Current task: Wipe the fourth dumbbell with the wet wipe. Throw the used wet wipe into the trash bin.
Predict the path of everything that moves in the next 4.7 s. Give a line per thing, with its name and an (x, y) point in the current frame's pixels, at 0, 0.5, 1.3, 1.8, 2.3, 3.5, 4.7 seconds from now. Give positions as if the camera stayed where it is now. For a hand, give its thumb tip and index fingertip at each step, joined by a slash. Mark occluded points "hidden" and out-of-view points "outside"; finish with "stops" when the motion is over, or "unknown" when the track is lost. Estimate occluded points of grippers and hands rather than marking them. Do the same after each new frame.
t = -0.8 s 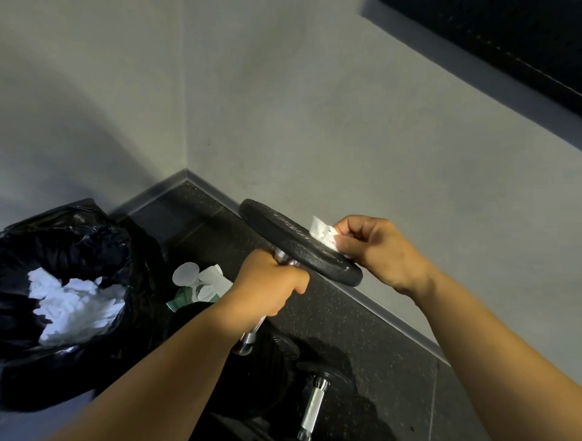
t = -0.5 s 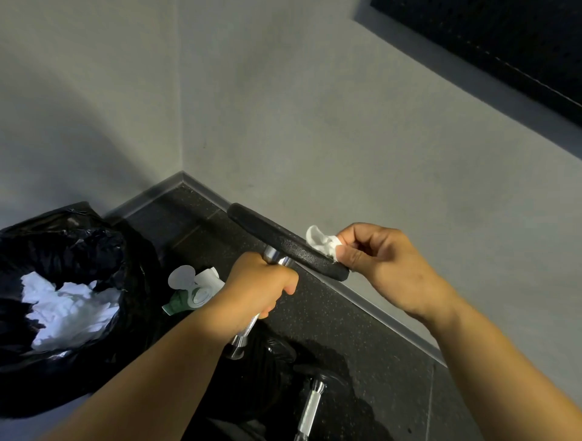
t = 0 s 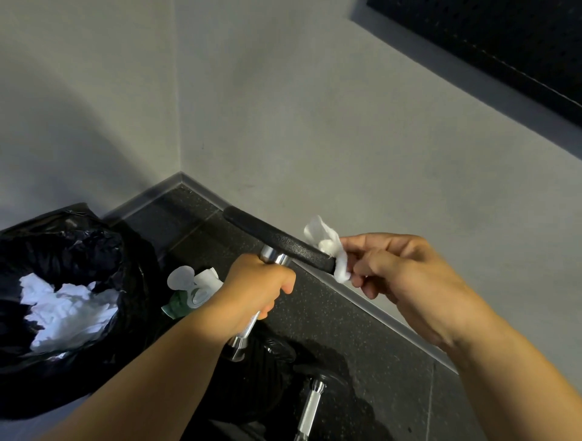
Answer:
black dumbbell with chrome handle: (256, 302) (254, 303) (293, 334) (357, 409) outside outside outside
white wet wipe: (330, 246) (323, 243) (349, 326) (362, 423) outside outside (386, 383)
left hand: (288, 289)/(274, 281) (287, 289)/(274, 283) (314, 308)/(310, 307) (368, 379)/(368, 366) outside (373, 437)/(370, 437) (362, 349)/(360, 347)
right hand: (346, 269)/(325, 259) (322, 274)/(315, 239) (357, 309)/(343, 315) (362, 391)/(354, 388) outside outside/(372, 439) (386, 368)/(386, 368)

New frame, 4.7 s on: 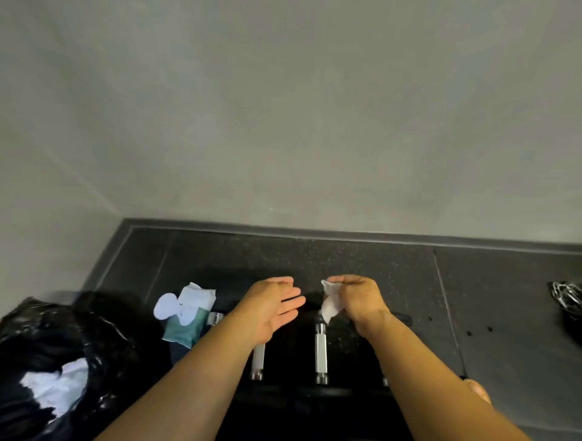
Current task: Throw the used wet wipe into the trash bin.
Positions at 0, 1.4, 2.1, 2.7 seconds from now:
white wet wipe: (330, 300) outside outside outside
left hand: (290, 285)/(296, 283) outside outside outside
right hand: (325, 288)/(326, 288) outside outside outside

